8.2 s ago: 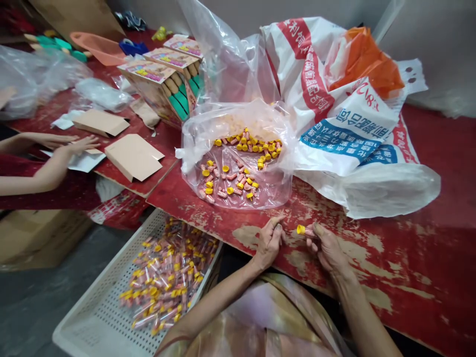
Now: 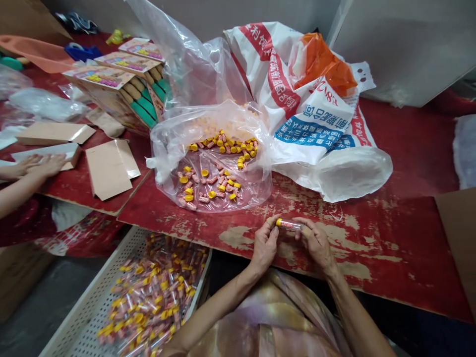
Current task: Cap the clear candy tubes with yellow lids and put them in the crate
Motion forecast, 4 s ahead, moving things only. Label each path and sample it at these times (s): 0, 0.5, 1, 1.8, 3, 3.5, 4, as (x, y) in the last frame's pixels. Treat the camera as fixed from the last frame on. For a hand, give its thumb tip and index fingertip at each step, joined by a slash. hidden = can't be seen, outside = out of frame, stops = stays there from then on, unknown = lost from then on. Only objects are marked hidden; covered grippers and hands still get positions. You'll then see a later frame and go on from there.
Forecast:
yellow lid with pink candy: (280, 223) (284, 228) (312, 236) (315, 238) hidden (208, 243) hidden
clear plastic tube: (293, 226) (295, 234) (318, 239) (320, 243) hidden (217, 245) hidden
left hand: (281, 227)/(282, 216) (284, 243)/(285, 221) (267, 227)/(269, 216) (270, 227)/(269, 213) (277, 233)/(276, 219) (209, 247)/(208, 241) (132, 278)/(126, 279)
right hand: (300, 228)/(293, 222) (289, 231)/(287, 228) (317, 237)/(321, 238) (316, 243)/(319, 245) unknown

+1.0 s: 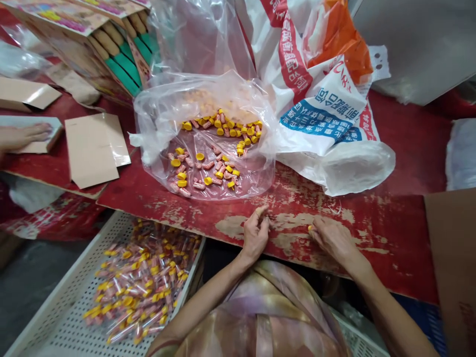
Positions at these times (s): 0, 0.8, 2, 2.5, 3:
yellow lid with pink candy: (310, 228) (311, 230) hidden (205, 233) hidden
clear plastic tube: (315, 232) (317, 235) hidden (214, 235) hidden
left hand: (267, 218)/(269, 207) (269, 218)/(270, 204) (276, 225)/(276, 211) (206, 237)/(204, 230) (118, 265)/(110, 266)

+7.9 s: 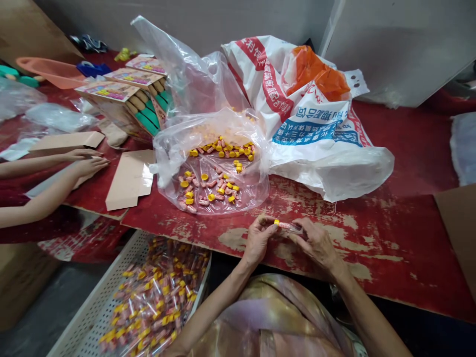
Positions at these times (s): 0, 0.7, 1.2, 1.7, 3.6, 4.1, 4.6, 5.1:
yellow lid with pink candy: (279, 223) (290, 231) hidden hidden hidden hidden hidden hidden
yellow lid with pink candy: hidden hidden hidden hidden hidden hidden (218, 195) (277, 218)
left hand: (279, 226)/(274, 222) (289, 236)/(296, 230) (264, 227)/(270, 219) (266, 227)/(271, 218) (215, 152)/(216, 151) (212, 158)/(216, 154) (222, 193)/(217, 194) (275, 215)/(271, 215)
right hand: (292, 233)/(293, 225) (294, 233)/(295, 235) (315, 235)/(313, 233) (310, 230)/(313, 233) unknown

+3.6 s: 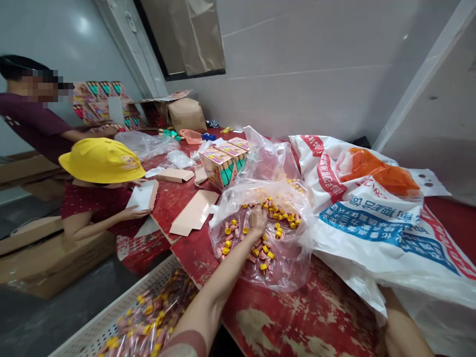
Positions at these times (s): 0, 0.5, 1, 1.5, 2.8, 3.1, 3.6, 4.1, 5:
yellow lid with pink candy: hidden hidden (259, 261) (321, 329) outside outside (336, 351) (325, 353) outside
clear plastic tube: hidden hidden hidden (355, 356) hidden hidden outside outside hidden
left hand: (265, 211)/(265, 210) (261, 216)/(265, 214) (264, 261)/(258, 258) (319, 324)/(312, 318) (306, 333)/(314, 338) (298, 326)/(308, 321) (297, 321)/(306, 315) (295, 319)/(303, 313) (297, 324)/(305, 321)

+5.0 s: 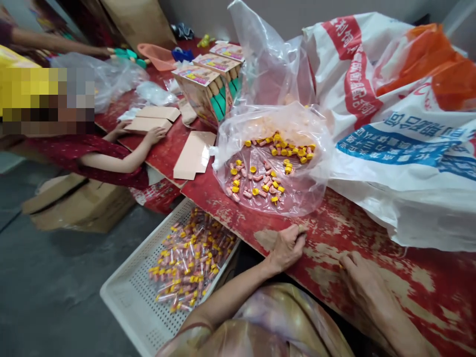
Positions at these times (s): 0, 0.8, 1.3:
yellow lid with pink candy: (342, 265) (232, 247) (179, 238)
clear plastic tube: hidden (312, 263) (175, 243)
left hand: (304, 236)/(311, 234) (305, 250)/(310, 248) (188, 234)/(186, 232)
right hand: (346, 266)/(342, 269) (303, 267)/(309, 255) (313, 263)/(312, 252)

